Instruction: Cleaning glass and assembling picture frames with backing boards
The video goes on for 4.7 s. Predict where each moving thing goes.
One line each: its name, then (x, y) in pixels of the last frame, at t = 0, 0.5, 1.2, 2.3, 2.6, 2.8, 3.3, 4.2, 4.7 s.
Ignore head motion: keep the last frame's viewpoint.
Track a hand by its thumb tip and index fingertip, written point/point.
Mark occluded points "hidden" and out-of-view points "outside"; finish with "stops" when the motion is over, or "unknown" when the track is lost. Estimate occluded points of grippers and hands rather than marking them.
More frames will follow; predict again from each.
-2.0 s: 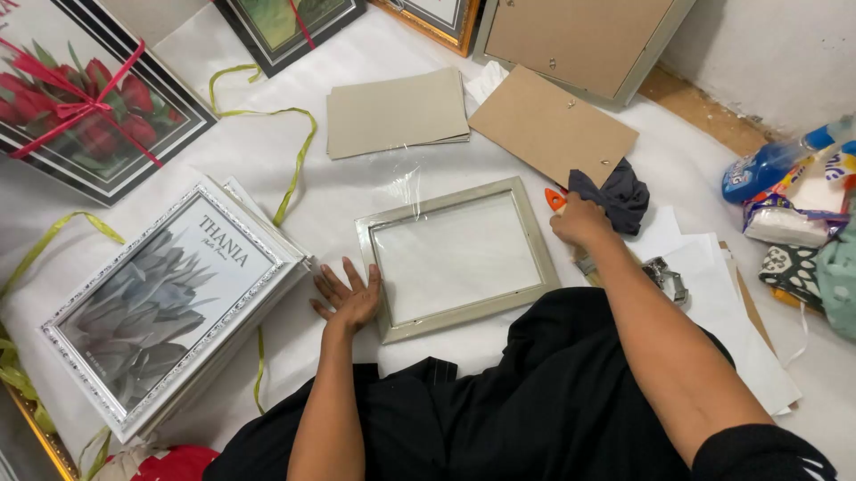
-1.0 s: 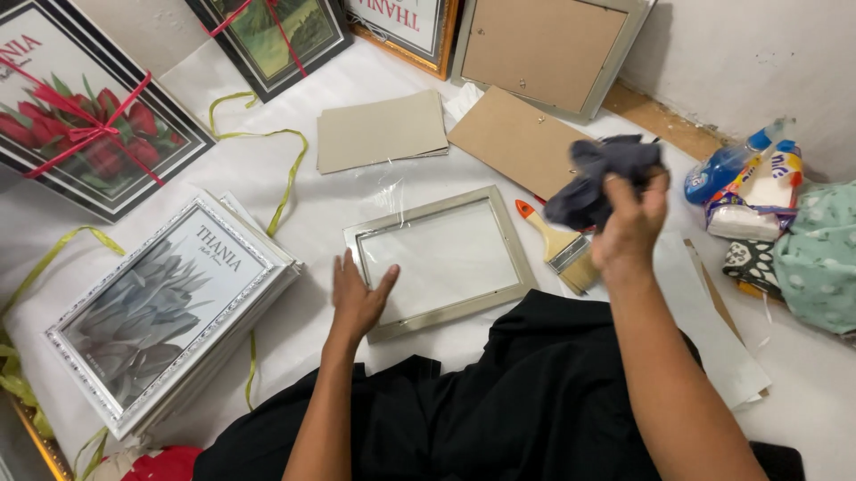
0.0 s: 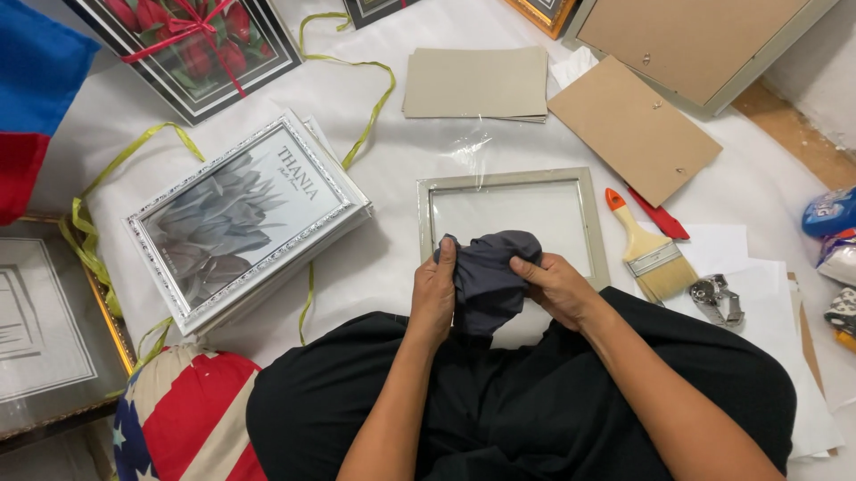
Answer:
dark gray cleaning cloth: (490, 278) (529, 296) (505, 287) (476, 252) (486, 251) (491, 271) (487, 281) (497, 286) (508, 268)
left hand: (447, 244)/(466, 265) (481, 250)/(462, 232) (462, 245)/(481, 264) (443, 245)/(462, 248) (453, 250)/(468, 253) (455, 250)/(468, 259) (465, 249)/(468, 270) (478, 250)/(483, 257) (498, 252)/(496, 256)
right hand: (514, 260)/(501, 263) (540, 240)/(528, 265) (544, 276)/(531, 270) (501, 277)/(497, 291) (496, 293)/(492, 290) (532, 283)/(492, 270) (507, 265)/(516, 248) (501, 269)/(504, 269) (517, 246)/(519, 242)

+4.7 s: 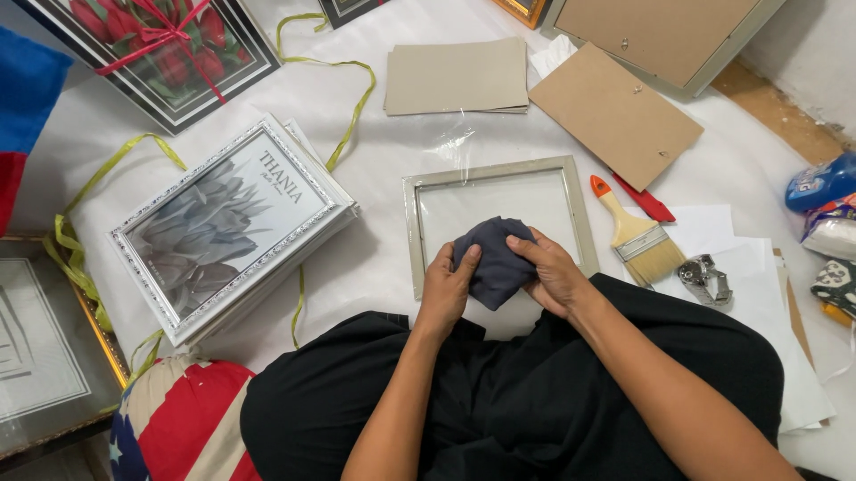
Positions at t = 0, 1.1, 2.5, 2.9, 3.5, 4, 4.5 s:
dark gray cleaning cloth: (495, 261) (439, 247) (492, 233) (482, 226) (440, 219) (543, 193) (477, 203)
left hand: (483, 245)/(483, 248) (422, 242)/(398, 226) stops
right hand: (503, 238)/(504, 234) (443, 269)/(433, 242) (467, 255)/(478, 239) (469, 245)/(461, 220) (424, 238)/(414, 213) (529, 212)/(531, 187) (475, 225)/(462, 206)

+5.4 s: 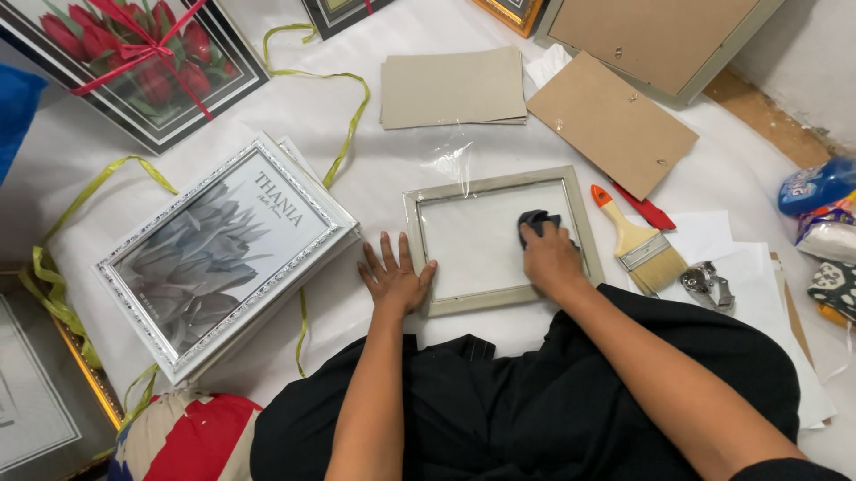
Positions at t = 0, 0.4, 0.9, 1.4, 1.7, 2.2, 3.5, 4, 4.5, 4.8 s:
dark gray cleaning cloth: (540, 227) (545, 226) (487, 254) (552, 208) (464, 233) (536, 203) (709, 203) (688, 163) (665, 167) (665, 167)
right hand: (533, 249)/(524, 227) (538, 248)/(531, 227) (470, 277)/(462, 253) (545, 231)/(540, 211) (447, 249)/(440, 230) (527, 224)/(517, 205) (702, 206)/(701, 187) (678, 168)/(686, 150) (601, 230)/(615, 226) (613, 239)/(621, 230)

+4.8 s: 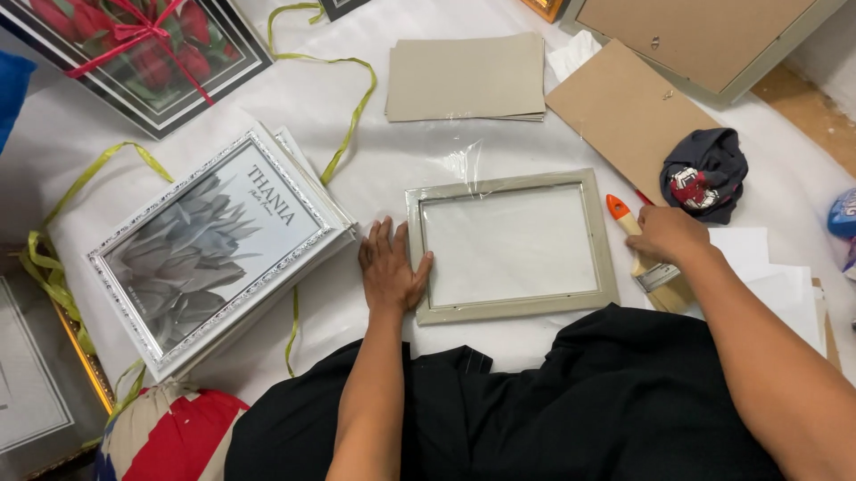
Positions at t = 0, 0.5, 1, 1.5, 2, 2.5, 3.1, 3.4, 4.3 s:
paintbrush with orange-tipped handle: (650, 265) (529, 221) (489, 267) (539, 226) (570, 226) (471, 232) (601, 191) (589, 212) (636, 174)
right hand: (634, 244)/(645, 234) (555, 213)/(546, 201) (508, 268)/(501, 256) (559, 224)/(557, 213) (582, 204)/(596, 210) (491, 230)/(489, 222) (613, 185)/(613, 182) (607, 195)/(608, 201) (663, 162)/(661, 165)

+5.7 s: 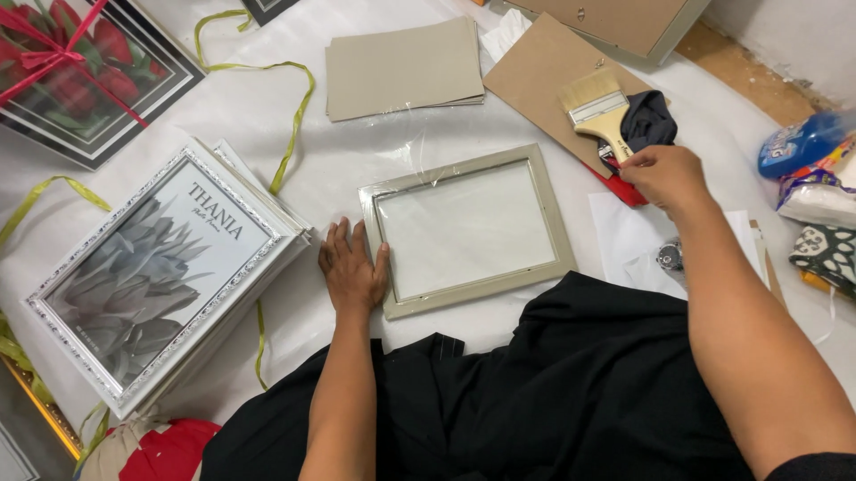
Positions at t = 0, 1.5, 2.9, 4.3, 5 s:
red utility knife: (622, 188) (622, 188) hidden (611, 182) (616, 104)
white paper sheet with faint print: (635, 240) (637, 240) (532, 177) (456, 241) (459, 233)
left hand: (384, 245)/(358, 223) (389, 246)/(365, 226) (402, 242)/(379, 209) (381, 256)/(382, 256) (388, 252)/(374, 248)
right hand: (627, 177)/(627, 172) (643, 209)/(627, 197) (669, 99)/(664, 105) (620, 208)/(628, 190) (619, 128)/(641, 97)

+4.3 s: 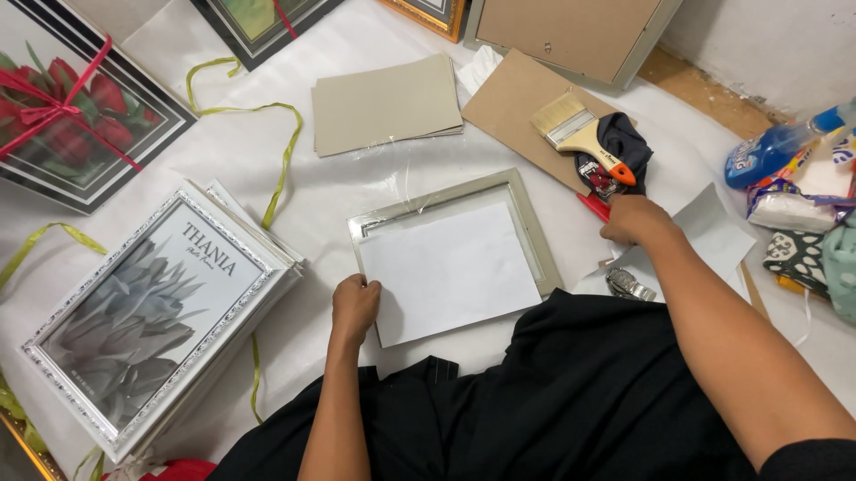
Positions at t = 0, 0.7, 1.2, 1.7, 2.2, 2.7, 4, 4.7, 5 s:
red utility knife: (595, 207) (594, 135) (590, 143) stops
white paper sheet with faint print: (448, 273) (451, 264) (454, 258) (448, 249) (453, 258) stops
left hand: (374, 290)/(375, 289) (381, 286)/(367, 282) (384, 295)/(351, 282) (396, 308)/(364, 306) (410, 314)/(369, 260) (419, 313)/(380, 256) (438, 303)/(394, 245) (391, 290)/(356, 287) (390, 289)/(357, 285)
right hand: (606, 231)/(613, 213) (599, 156)/(618, 125) (527, 260)/(546, 232) (522, 267)/(550, 243) (515, 263)/(531, 210) (517, 269)/(525, 206) (493, 284)/(491, 220) (523, 258)/(542, 222) (524, 257)/(542, 223)

